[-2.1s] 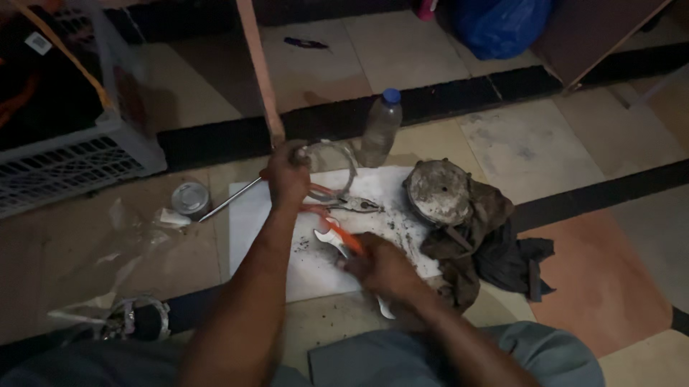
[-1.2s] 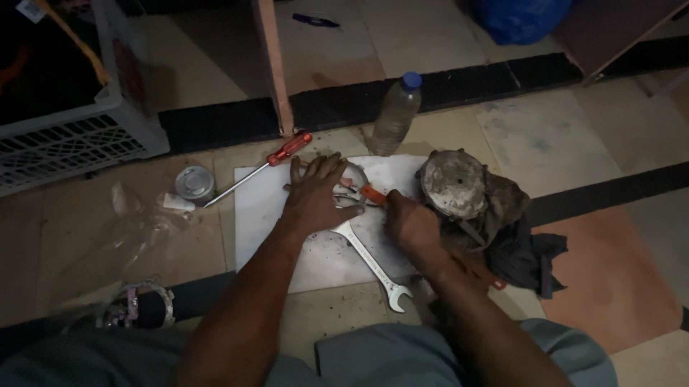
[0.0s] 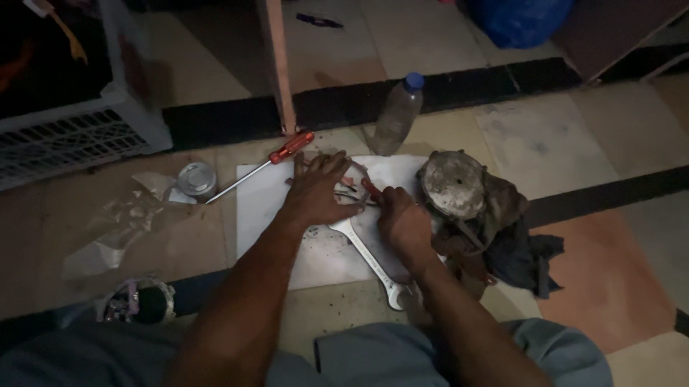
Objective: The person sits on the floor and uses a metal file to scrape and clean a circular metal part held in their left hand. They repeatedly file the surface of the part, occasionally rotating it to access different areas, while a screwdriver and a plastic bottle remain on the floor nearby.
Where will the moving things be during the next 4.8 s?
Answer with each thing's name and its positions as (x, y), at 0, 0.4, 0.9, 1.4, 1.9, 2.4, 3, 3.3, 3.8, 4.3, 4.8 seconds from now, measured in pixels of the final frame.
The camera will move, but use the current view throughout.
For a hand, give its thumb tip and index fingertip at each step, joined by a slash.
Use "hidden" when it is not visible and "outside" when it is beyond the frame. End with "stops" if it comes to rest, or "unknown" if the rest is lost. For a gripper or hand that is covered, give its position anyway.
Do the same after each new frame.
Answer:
long flat orange file blade: (425, 231) (419, 233) (424, 230) (420, 221) (409, 234) (425, 223) (422, 221) (421, 223) (419, 225) (418, 228) (413, 233)
right hand: (385, 199)/(385, 197) (379, 214)/(373, 206) (382, 212)/(377, 198) (378, 212)/(373, 200) (379, 197)/(377, 193) (385, 203)/(379, 191) (386, 204)/(381, 196) (387, 210)/(381, 197) (383, 216)/(379, 204) (383, 211)/(379, 203) (375, 204)/(371, 197)

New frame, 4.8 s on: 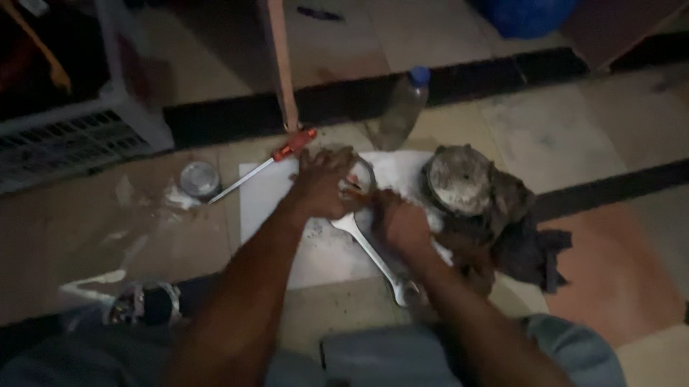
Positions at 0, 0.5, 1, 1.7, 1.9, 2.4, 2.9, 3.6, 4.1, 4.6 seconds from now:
circular metal ring: (348, 181) (345, 182) (344, 177) (347, 184) (345, 179) (368, 169) (387, 162) (354, 165) (367, 184) (358, 179)
long flat orange file blade: (415, 231) (432, 221) (426, 215) (447, 229) (454, 233) (473, 245) (477, 245) (479, 255) stops
silver open-ended wrench: (374, 256) (374, 256) (374, 256) (374, 256) (374, 256) (374, 256) (374, 256) (394, 254) (450, 241) (462, 231)
left hand: (358, 210)/(350, 158) (357, 208)/(350, 154) (354, 211)/(352, 154) (354, 212)/(353, 156) (355, 208)/(352, 152) (374, 208)/(364, 136) (402, 209)/(381, 126) (375, 188)/(332, 128) (379, 217)/(348, 157) (372, 213)/(353, 149)
right hand: (375, 202)/(372, 195) (383, 207)/(381, 194) (378, 201)/(378, 192) (379, 200)/(375, 192) (379, 210)/(376, 201) (407, 205)/(419, 183) (418, 194)/(402, 195) (403, 264)/(403, 250) (452, 260)/(446, 246) (460, 239)/(455, 217)

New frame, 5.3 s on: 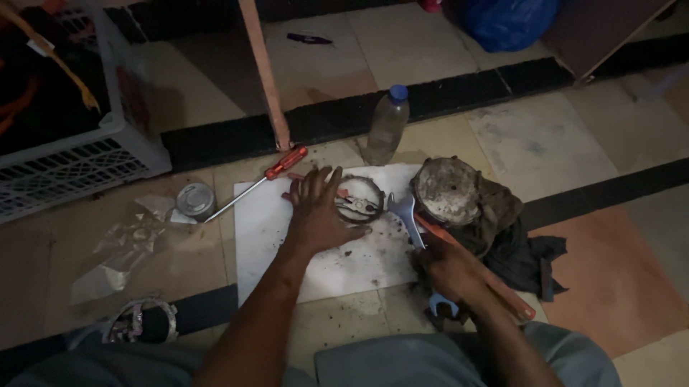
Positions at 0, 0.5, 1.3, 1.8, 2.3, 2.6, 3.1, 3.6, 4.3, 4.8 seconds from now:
circular metal ring: (356, 199) (355, 197) (337, 188) (336, 190) stops
silver open-ended wrench: (423, 254) (427, 248) (406, 239) (398, 237) (405, 211) (399, 233) (422, 203) (394, 236) (395, 235) (420, 215)
left hand: (365, 234)/(337, 168) (362, 228)/(334, 173) (347, 226)/(316, 169) (348, 222)/(311, 170) (349, 223)/(312, 171) (350, 219)/(307, 172) stops
right hand: (422, 247)/(419, 233) (427, 251)/(423, 236) (400, 240)/(396, 221) (395, 243)/(389, 214) (395, 215)/(399, 180) (392, 220)/(387, 191) (407, 210)/(414, 181) (385, 228)/(381, 200) (391, 220)/(385, 194) (405, 217)/(411, 189)

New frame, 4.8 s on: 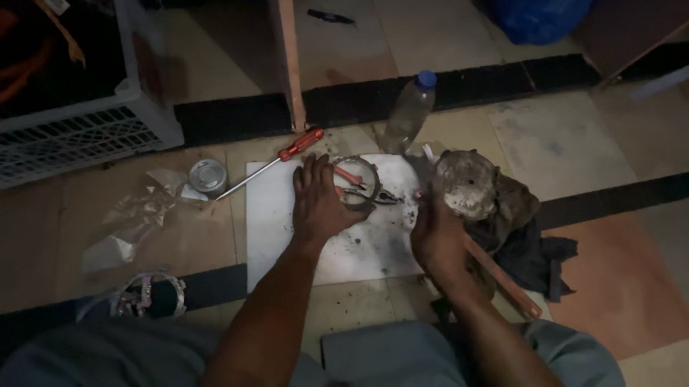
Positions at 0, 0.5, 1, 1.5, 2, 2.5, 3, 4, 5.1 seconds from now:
silver open-ended wrench: (437, 211) (414, 235) (439, 213) (422, 226) (425, 226) (433, 210) (416, 236) (467, 200) (445, 198)
left hand: (368, 213)/(327, 161) (370, 210)/(330, 156) (369, 211)/(326, 160) (368, 211)/(329, 155) (368, 215)/(330, 159) (370, 209)/(327, 157) (371, 206)/(329, 157) (370, 216)/(335, 156) (364, 213)/(342, 157)
right hand: (424, 212)/(433, 184) (417, 227)/(408, 197) (424, 205)/(426, 192) (419, 222)/(414, 189) (415, 217)/(415, 193) (421, 207)/(424, 181) (410, 233)/(404, 199) (448, 208)/(450, 196) (436, 200)/(438, 183)

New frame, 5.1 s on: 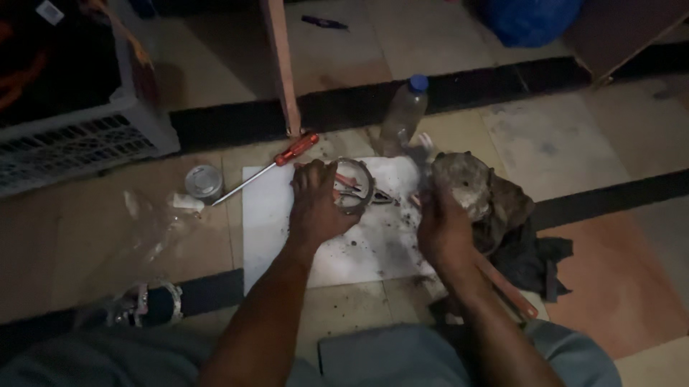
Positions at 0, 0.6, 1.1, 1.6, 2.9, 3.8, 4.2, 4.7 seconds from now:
silver open-ended wrench: (437, 201) (423, 223) (417, 225) (445, 197) (406, 232) (420, 230) (415, 227) (419, 221)
right hand: (429, 203)/(431, 187) (413, 214)/(410, 190) (411, 208)/(412, 188) (431, 202)/(434, 182) (407, 221)/(401, 194) (414, 239)/(408, 205) (411, 218)/(407, 189) (413, 207)/(413, 189)

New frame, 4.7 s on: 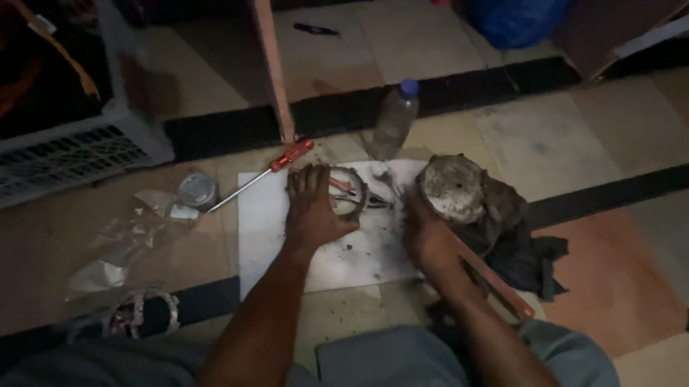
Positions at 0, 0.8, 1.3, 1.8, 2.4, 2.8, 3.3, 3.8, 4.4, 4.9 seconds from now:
silver open-ended wrench: (416, 223) (425, 199) (401, 232) (420, 209) (418, 221) (404, 234) (425, 213) (416, 219) (419, 212) (413, 226)
right hand: (409, 209)/(409, 190) (420, 206)/(425, 183) (401, 216)/(396, 194) (413, 212)/(414, 185) (410, 219)/(409, 189) (406, 226)/(395, 197) (414, 210)/(416, 184) (408, 208)/(406, 190) (413, 219)/(413, 192) (405, 222)/(405, 206)

